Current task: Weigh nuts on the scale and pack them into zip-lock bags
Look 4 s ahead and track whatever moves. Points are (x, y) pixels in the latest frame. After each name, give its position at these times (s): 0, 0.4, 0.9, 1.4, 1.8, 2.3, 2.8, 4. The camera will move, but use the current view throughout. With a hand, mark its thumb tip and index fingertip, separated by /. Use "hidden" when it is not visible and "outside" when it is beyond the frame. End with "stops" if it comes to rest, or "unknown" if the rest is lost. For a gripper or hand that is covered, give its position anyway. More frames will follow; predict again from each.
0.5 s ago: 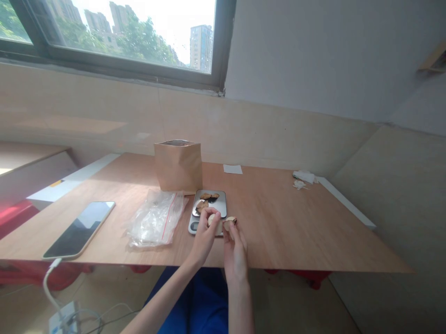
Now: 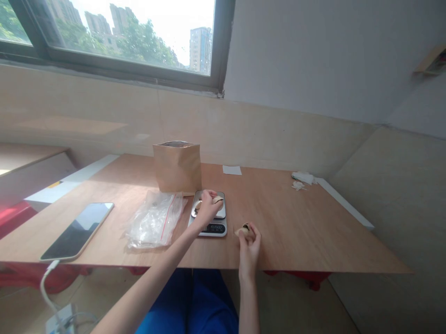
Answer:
clear zip-lock bag with red strip: (157, 220) (157, 220) (157, 220) (157, 220) (162, 218) (164, 211) (181, 213) (161, 220)
pale nut with dark rim: (216, 210) (220, 203) (204, 190) (230, 210) (243, 204) (247, 206) stops
pale nut with brown shell: (245, 230) (243, 230) (214, 208) stops
right hand: (241, 229)/(250, 224) (238, 228)/(247, 223) (217, 206)/(221, 197) (232, 212)/(232, 206) (243, 207)/(242, 202) (219, 226)/(216, 234) (184, 236)/(177, 242) (217, 210)/(211, 203)

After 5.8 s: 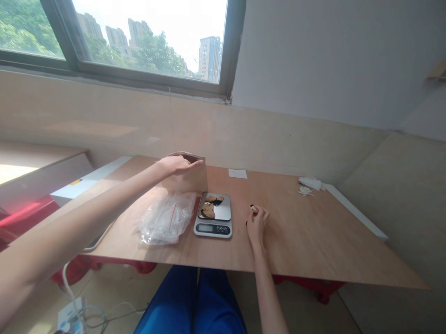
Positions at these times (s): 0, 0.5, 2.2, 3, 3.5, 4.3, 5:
brown kraft paper pouch: (188, 177) (188, 177) (185, 171) (185, 171) (187, 169) (193, 192) (192, 191)
pale nut with brown shell: (254, 211) (255, 211) (253, 212) hidden hidden (246, 217) (246, 217)
right hand: (253, 212)/(253, 209) (254, 213)/(255, 209) (255, 214)/(256, 211) (242, 213)/(237, 204) (232, 211)/(229, 210) (193, 206)/(189, 201) (181, 202)/(182, 201)

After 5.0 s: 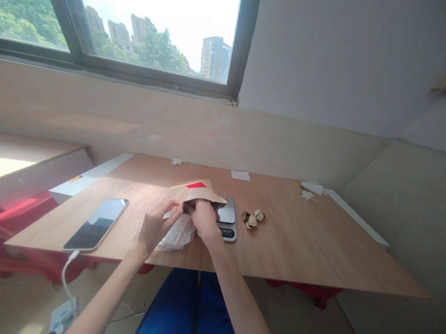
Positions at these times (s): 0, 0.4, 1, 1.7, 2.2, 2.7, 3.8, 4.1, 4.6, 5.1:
brown kraft paper pouch: (198, 193) (199, 192) (197, 191) (195, 191) (192, 178) (189, 167) stops
clear zip-lock bag with red strip: (176, 234) (176, 234) (176, 234) (176, 234) (176, 234) (184, 215) (196, 205) (201, 204) (204, 208) (206, 210)
small tan nut piece: hidden hidden hidden (201, 202) (227, 210) stops
left hand: (182, 209)/(181, 208) (184, 206)/(184, 208) (183, 202)/(181, 204) (180, 196)/(178, 199) unknown
right hand: (186, 203)/(187, 202) (203, 205)/(201, 199) (205, 215)/(199, 209) (207, 204)/(201, 204) (231, 213)/(224, 209) (248, 222)/(247, 213) (216, 202)/(218, 217) (245, 201)/(243, 201) (242, 200)/(238, 200) (227, 213)/(222, 207)

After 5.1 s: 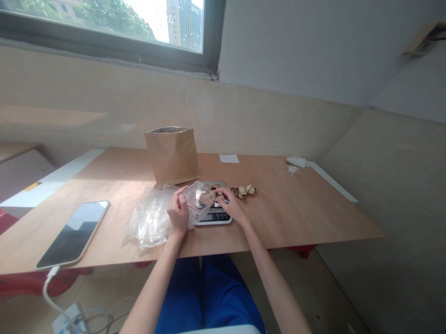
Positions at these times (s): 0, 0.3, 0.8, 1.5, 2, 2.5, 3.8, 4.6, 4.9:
clear zip-lock bag with red strip: (198, 200) (198, 201) (195, 204) (187, 204) (186, 205) (182, 205) (183, 202) (190, 201) (189, 207)
large tan nut piece: (206, 199) (206, 200) (205, 200) (192, 202) (190, 201) hidden hidden hidden hidden
small tan nut piece: (219, 198) (219, 197) (214, 183) hidden hidden hidden hidden hidden hidden
flat brown nut piece: (212, 187) (212, 187) (212, 187) (212, 187) (207, 184) (194, 196) (183, 196) hidden hidden
dark nut shell piece: (214, 192) (214, 192) (214, 192) (214, 192) (214, 192) (214, 192) (207, 187) (198, 197) (196, 208)
left hand: (181, 195)/(186, 188) (181, 196)/(188, 188) (175, 199)/(185, 192) (168, 199)/(178, 192) (164, 201)/(175, 193) (167, 200)/(176, 190) (168, 199)/(175, 189) (177, 190)/(188, 182) (178, 196)/(189, 187)
right hand: (220, 197)/(214, 193) (218, 200)/(215, 191) (221, 176)/(217, 181) (208, 207)/(203, 198) (214, 188)/(216, 182) (190, 202)/(194, 201) (202, 184)/(197, 186) (204, 197)/(202, 191) (193, 213)/(193, 218)

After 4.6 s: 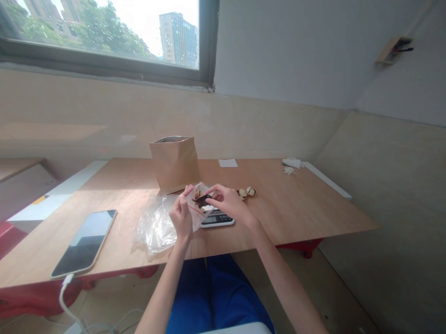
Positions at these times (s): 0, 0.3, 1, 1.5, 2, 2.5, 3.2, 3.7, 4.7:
clear zip-lock bag with red strip: (198, 202) (197, 206) (204, 211) (215, 236) (221, 238) stops
dark nut shell piece: (203, 199) (201, 210) (216, 226) (228, 239) (232, 242) (231, 238) (232, 237) (236, 235) (238, 239)
left hand: (183, 195)/(192, 188) (184, 200)/(193, 192) (187, 213)/(190, 195) (195, 221)/(195, 216) (196, 223)/(199, 221) (191, 225)/(195, 223) (188, 224)/(192, 224) (198, 227)/(200, 226) (204, 229)/(206, 227)
right hand: (208, 200)/(206, 195) (199, 216)/(199, 220) (205, 224)/(214, 202) (231, 218)/(225, 221) (242, 221)/(235, 227) (249, 218)/(235, 220) (249, 217)/(239, 221) (246, 218)/(239, 221) (243, 221)/(236, 222)

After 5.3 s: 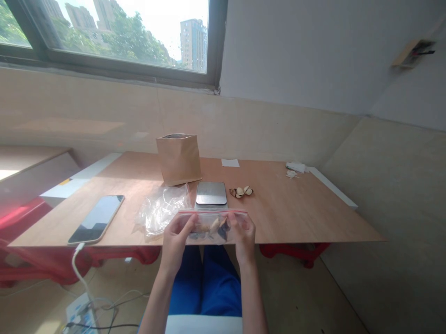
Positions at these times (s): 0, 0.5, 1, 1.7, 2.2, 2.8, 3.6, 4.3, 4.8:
clear zip-lock bag with red strip: (210, 226) (210, 229) (209, 230) (210, 232) (209, 231) (208, 227) (207, 227) (261, 216) (273, 208)
left hand: (196, 217)/(197, 217) (201, 220)/(201, 217) (204, 221)/(206, 218) (206, 224)/(207, 221) (207, 221)/(207, 219) (205, 216)/(206, 215) (183, 210)/(199, 216) (166, 178)/(159, 174) (180, 177)/(155, 167)
right hand: (229, 213)/(226, 215) (225, 215)/(222, 217) (220, 217)/(217, 218) (215, 221)/(213, 221) (213, 219)/(211, 219) (217, 213)/(212, 216) (232, 207)/(219, 215) (248, 209)/(254, 201) (250, 202)/(250, 189)

